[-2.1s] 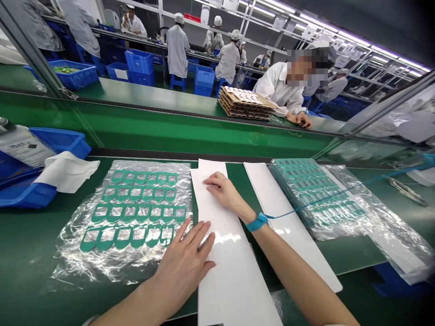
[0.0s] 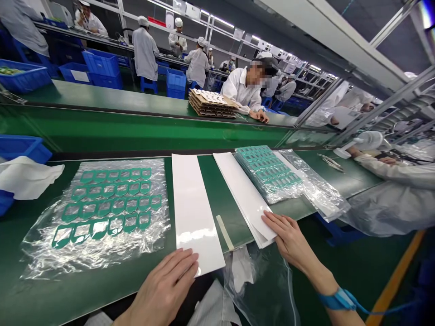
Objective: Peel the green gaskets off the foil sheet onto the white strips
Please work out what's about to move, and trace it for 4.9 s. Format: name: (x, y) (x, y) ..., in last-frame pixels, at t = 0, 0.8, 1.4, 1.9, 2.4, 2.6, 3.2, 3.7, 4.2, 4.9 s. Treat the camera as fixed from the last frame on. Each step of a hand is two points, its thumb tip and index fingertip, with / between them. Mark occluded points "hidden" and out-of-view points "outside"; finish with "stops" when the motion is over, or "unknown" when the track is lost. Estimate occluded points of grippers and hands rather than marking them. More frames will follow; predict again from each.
small clear film piece: hidden hidden hidden hidden hidden hidden (176, 236) (96, 223) (74, 234) (72, 235)
left hand: (189, 276)/(201, 267) (190, 275)/(202, 267) (192, 276)/(202, 266) (190, 275)/(203, 267) (190, 277)/(203, 267) (190, 276)/(203, 266) (146, 280)/(158, 263) (59, 274)/(74, 245) (55, 271)/(68, 242) (59, 275)/(74, 244)
right hand: (278, 232)/(262, 217) (224, 252)/(220, 256) (222, 252)/(222, 256) (222, 251)/(220, 254) (222, 254)/(220, 262) (217, 257)/(214, 260) (175, 235)/(180, 239) (92, 214)/(106, 218) (71, 226)/(81, 231) (68, 227)/(83, 233)

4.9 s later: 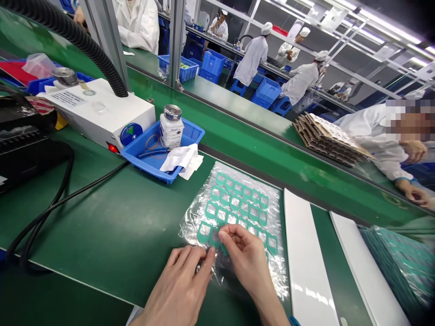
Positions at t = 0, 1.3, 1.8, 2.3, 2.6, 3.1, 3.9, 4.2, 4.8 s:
left hand: (203, 272)/(218, 249) (205, 271)/(216, 249) (207, 271)/(216, 243) (210, 263)/(217, 237) (211, 264)/(216, 238) (214, 257)/(218, 232) (216, 258)/(227, 239) (222, 263)/(230, 239) outside
right hand: (220, 230)/(220, 239) (219, 229)/(218, 237) (218, 229)/(217, 237) (220, 230)/(220, 230) (222, 231)/(223, 228) (228, 232)/(226, 227) (287, 283)/(280, 275) (340, 312)/(328, 308) outside

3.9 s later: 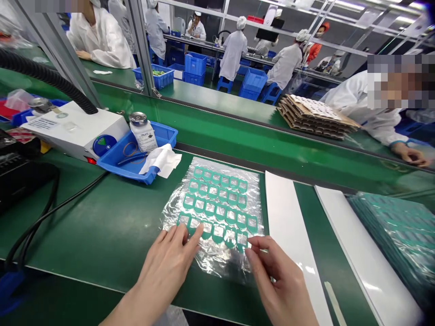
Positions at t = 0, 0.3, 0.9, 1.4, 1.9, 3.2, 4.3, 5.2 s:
small clear film piece: hidden hidden hidden hidden hidden (195, 230) (178, 223) (177, 223)
left hand: (192, 243)/(203, 225) (198, 246)/(204, 225) outside outside outside (173, 259)/(183, 236) (162, 261)/(184, 233) (169, 262)/(182, 233)
right hand: (249, 252)/(247, 248) (300, 271)/(294, 271) outside outside outside (198, 221)/(202, 226) (178, 214)/(183, 221) (177, 213)/(183, 220)

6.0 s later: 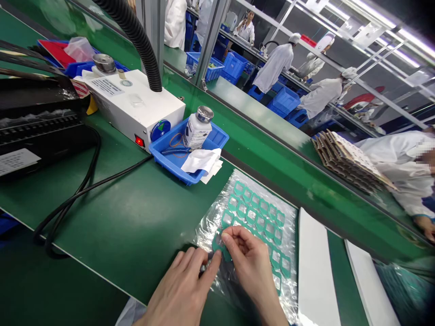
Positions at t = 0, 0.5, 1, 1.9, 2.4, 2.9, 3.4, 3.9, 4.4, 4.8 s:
left hand: (202, 280)/(220, 254) (202, 276)/(218, 249) (204, 276)/(218, 249) (196, 273)/(220, 250) (195, 273)/(221, 249) (204, 275)/(221, 250) (205, 275)/(222, 250) (210, 279)/(222, 252) (205, 278)/(221, 252) (209, 280)/(221, 251)

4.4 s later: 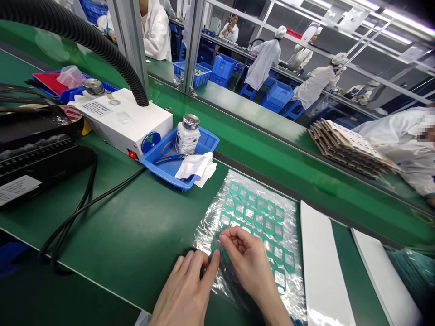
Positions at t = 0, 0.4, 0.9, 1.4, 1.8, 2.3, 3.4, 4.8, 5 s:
small clear film piece: (217, 243) (218, 243) (217, 244) (218, 243) (218, 243) (218, 243) (217, 243) (244, 235) (255, 239)
left hand: (206, 281)/(220, 254) (210, 283)/(220, 253) (207, 282)/(219, 253) (209, 282)/(220, 253) (205, 281)/(219, 253) (205, 280)/(220, 252) (205, 280)/(219, 253) (196, 265)/(224, 239) (196, 266)/(227, 244)
right hand: (222, 234)/(220, 242) (221, 235)/(221, 242) (220, 235)/(220, 242) (221, 234)/(221, 241) (221, 234)/(220, 242) (221, 235)/(221, 242) (220, 234)/(220, 244) (249, 234)/(248, 231) (262, 245)/(260, 237)

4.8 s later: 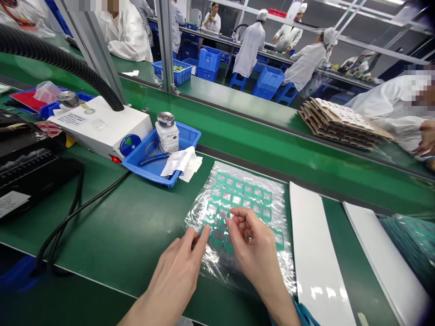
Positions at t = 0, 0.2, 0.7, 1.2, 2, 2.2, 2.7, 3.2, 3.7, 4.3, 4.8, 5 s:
small clear film piece: (225, 220) (234, 222) (327, 226) (401, 320) (349, 316) hidden hidden hidden hidden hidden hidden hidden
small clear film piece: hidden hidden hidden hidden hidden hidden hidden hidden hidden outside (319, 280) (288, 247)
left hand: (187, 254)/(210, 227) (186, 255)/(214, 231) (202, 257)/(217, 235) (235, 303)/(253, 288) outside outside outside outside outside outside outside/(325, 317) (283, 280)/(286, 258)
right hand: (230, 219)/(229, 216) (240, 226)/(239, 220) (332, 234)/(332, 223) outside/(411, 321) outside/(354, 320) outside outside outside outside outside (327, 277)/(322, 281) (293, 239)/(290, 243)

